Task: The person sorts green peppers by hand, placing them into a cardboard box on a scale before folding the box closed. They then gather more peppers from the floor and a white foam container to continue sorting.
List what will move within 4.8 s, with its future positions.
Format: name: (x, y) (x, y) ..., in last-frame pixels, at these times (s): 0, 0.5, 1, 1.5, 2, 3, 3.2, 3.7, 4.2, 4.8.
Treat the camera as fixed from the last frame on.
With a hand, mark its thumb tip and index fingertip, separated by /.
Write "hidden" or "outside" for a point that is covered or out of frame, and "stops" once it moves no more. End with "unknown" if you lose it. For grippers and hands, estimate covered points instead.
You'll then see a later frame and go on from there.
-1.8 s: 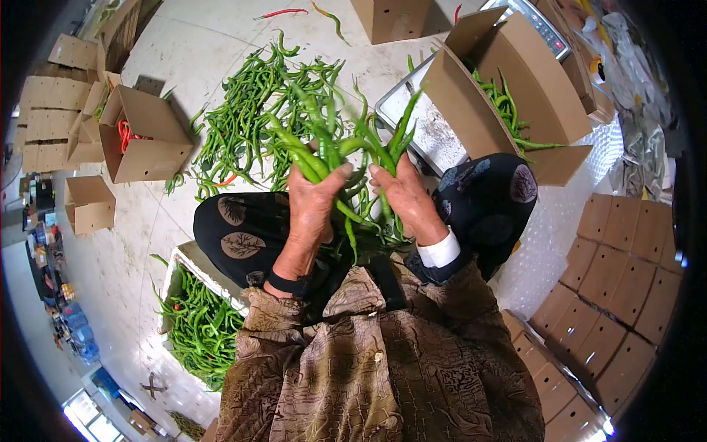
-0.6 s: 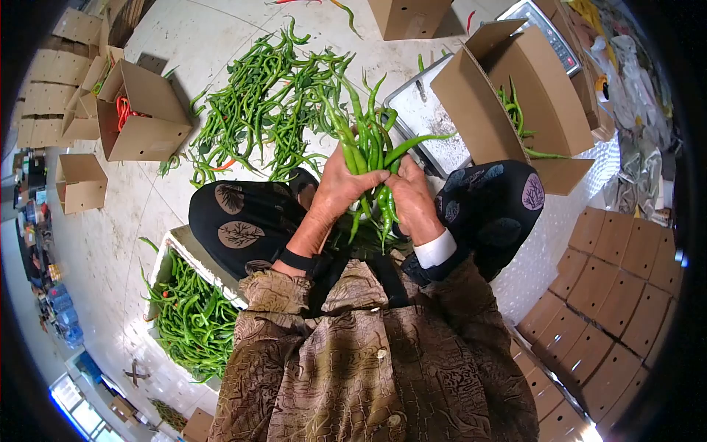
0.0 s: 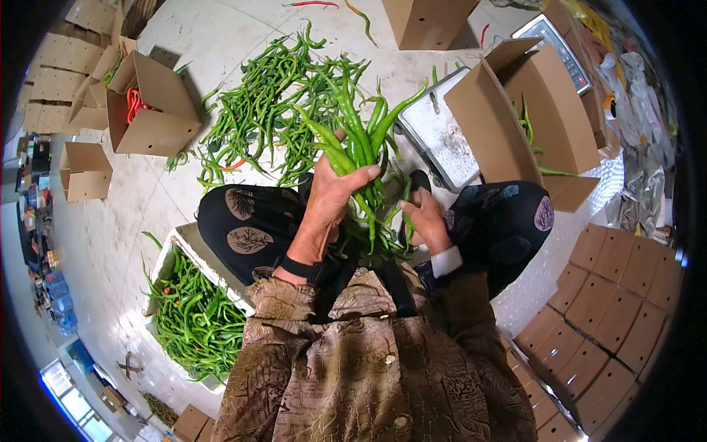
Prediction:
bunch of green peppers: (357, 152) (392, 162) (397, 158) (439, 164) (465, 161) (452, 150) (432, 157) (402, 161) (357, 146) (433, 177)
left hand: (376, 168)/(351, 135) (373, 159)/(384, 144) (389, 170)/(386, 145) (360, 145)/(356, 126) (361, 200)/(359, 181) (439, 212)/(415, 136) (430, 195)/(408, 142) (404, 193)/(396, 163) (347, 164)/(355, 142) (423, 198)/(419, 163)
right hand: (405, 199)/(415, 185) (384, 177)/(379, 148) (392, 180)/(392, 155) (433, 152)/(427, 138) (486, 149)/(465, 127) (434, 167)/(428, 136) (435, 172)/(420, 142) (406, 180)/(403, 161) (523, 195)/(502, 154) (454, 159)/(428, 145)

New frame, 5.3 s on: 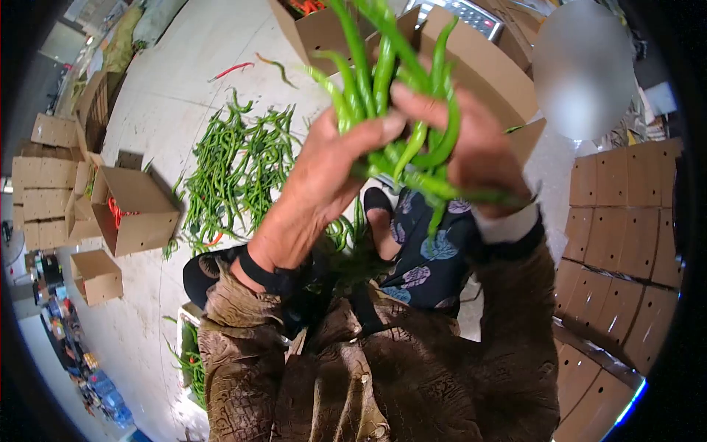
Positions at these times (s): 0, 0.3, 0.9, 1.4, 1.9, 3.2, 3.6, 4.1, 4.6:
bunch of green peppers: (392, 110) (453, 69) (435, 74) hidden hidden hidden hidden hidden hidden
bunch of green peppers: hidden hidden hidden hidden hidden hidden hidden (265, 173) (261, 189)
left hand: (396, 119)/(394, 96) (417, 51)/(413, 55) (202, 210)/(206, 206) (260, 269)/(262, 264) (203, 195)/(190, 190) (236, 207)/(234, 202) (230, 213)/(234, 207) (238, 202)/(234, 200) (244, 206)/(239, 201)
right hand: (404, 88)/(377, 87) (465, 44)/(458, 50) (369, 217)/(348, 219) (323, 200)/(326, 193) (327, 243)/(323, 238) (264, 209)/(266, 209) (260, 200)/(262, 201) (264, 184)/(263, 187) (258, 193)/(261, 193)

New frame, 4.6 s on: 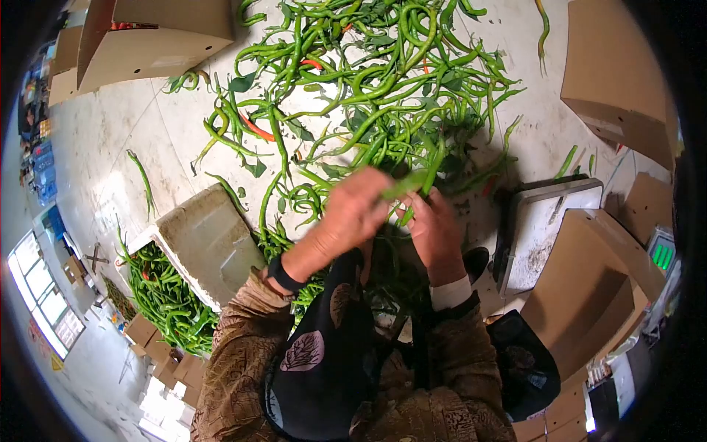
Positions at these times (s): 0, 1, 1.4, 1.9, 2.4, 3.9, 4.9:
bunch of green peppers: (425, 186) (453, 197) (434, 188) (432, 184) (445, 186) (477, 188) (474, 175)
left hand: (381, 192)/(381, 179) (350, 173)/(339, 161) (303, 161)/(296, 157) (316, 70)/(302, 49) (332, 129)/(328, 124) (382, 50)/(382, 45) outside
right hand: (420, 195)/(415, 184) (452, 199)/(447, 193) (421, 203)/(418, 195) (410, 224)/(415, 197) (427, 204)/(425, 183) (460, 192)/(459, 179) (476, 179)/(468, 168)

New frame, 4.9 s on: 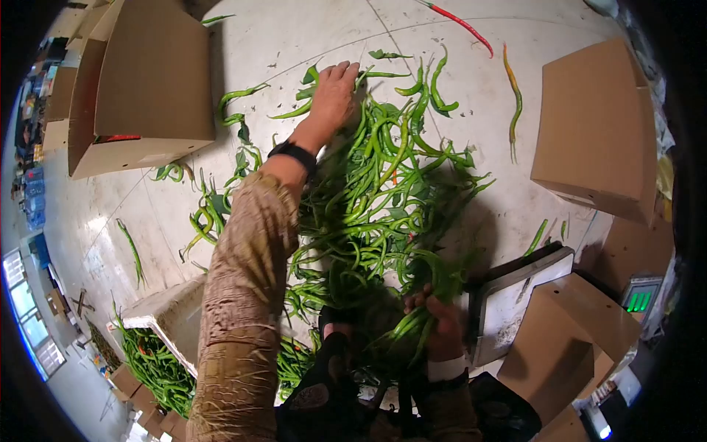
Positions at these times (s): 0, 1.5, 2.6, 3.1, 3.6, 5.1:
bunch of green peppers: (433, 293) (443, 307) (448, 305) (469, 304) (456, 307) outside
left hand: (345, 95)/(356, 75) (346, 200)/(355, 177) (431, 202)/(449, 182) unknown
right hand: (433, 298)/(428, 286) (442, 303)/(440, 294) (447, 301)/(444, 292) (462, 307)/(459, 299) (452, 308)/(448, 301) outside/(443, 429)

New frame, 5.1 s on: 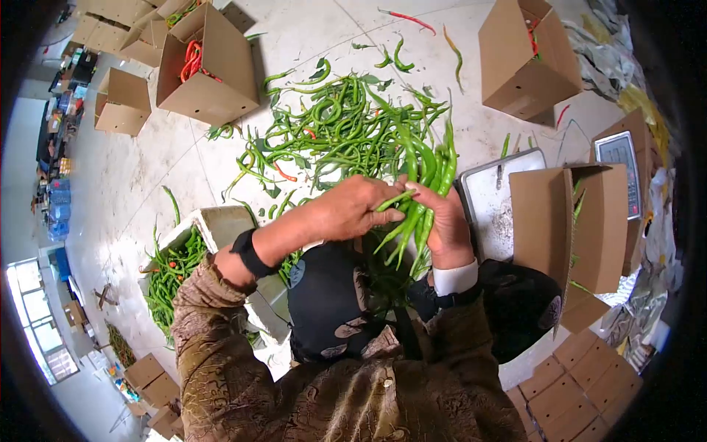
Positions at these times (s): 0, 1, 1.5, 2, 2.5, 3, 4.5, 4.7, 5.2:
bunch of green peppers: (425, 190) (449, 215) (461, 225) (467, 241) (423, 222) (414, 244) (569, 225) stops
long green pepper: hidden (308, 170) (399, 233) (443, 280) hidden hidden hidden hidden hidden
left hand: (395, 213)/(394, 199) (330, 155)/(331, 146) (396, 138)/(434, 133) (478, 266)/(460, 212) (465, 271)/(469, 251) (460, 292)/(489, 247) (598, 268)/(594, 257) (566, 194)/(559, 176) (282, 188)/(284, 184)
right hand: (416, 184)/(415, 163) (455, 208)/(451, 191) (482, 258)/(476, 231) (483, 295)/(492, 258) (457, 360)/(503, 322) (485, 322)/(475, 303) (491, 347)/(484, 337) (494, 338)/(486, 327) (428, 220)/(426, 208)

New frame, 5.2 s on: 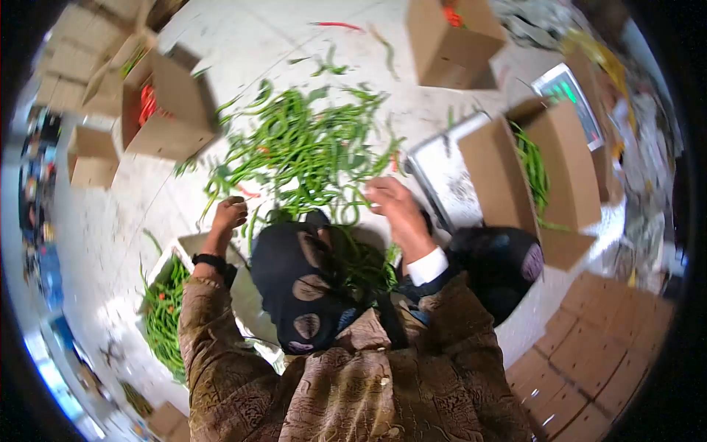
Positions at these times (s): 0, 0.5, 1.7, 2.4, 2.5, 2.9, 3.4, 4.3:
heap of green peppers and leaves: (309, 144) (309, 144) (309, 144) (327, 150) (318, 147) (162, 235) (164, 331) hidden
left hand: (243, 202)/(245, 199) (268, 168)/(261, 158) (301, 112)/(300, 101) (324, 165)/(298, 141) (317, 166)/(289, 145) (152, 266)/(125, 239) (231, 339)/(219, 325) (207, 193)/(198, 203)
right hand: (368, 193)/(366, 184) (372, 176)/(386, 168) (373, 156)/(400, 144) (325, 141)/(322, 141) (321, 140)/(315, 141) (144, 245)/(147, 247) (274, 187)/(276, 175) (363, 106)/(365, 86)

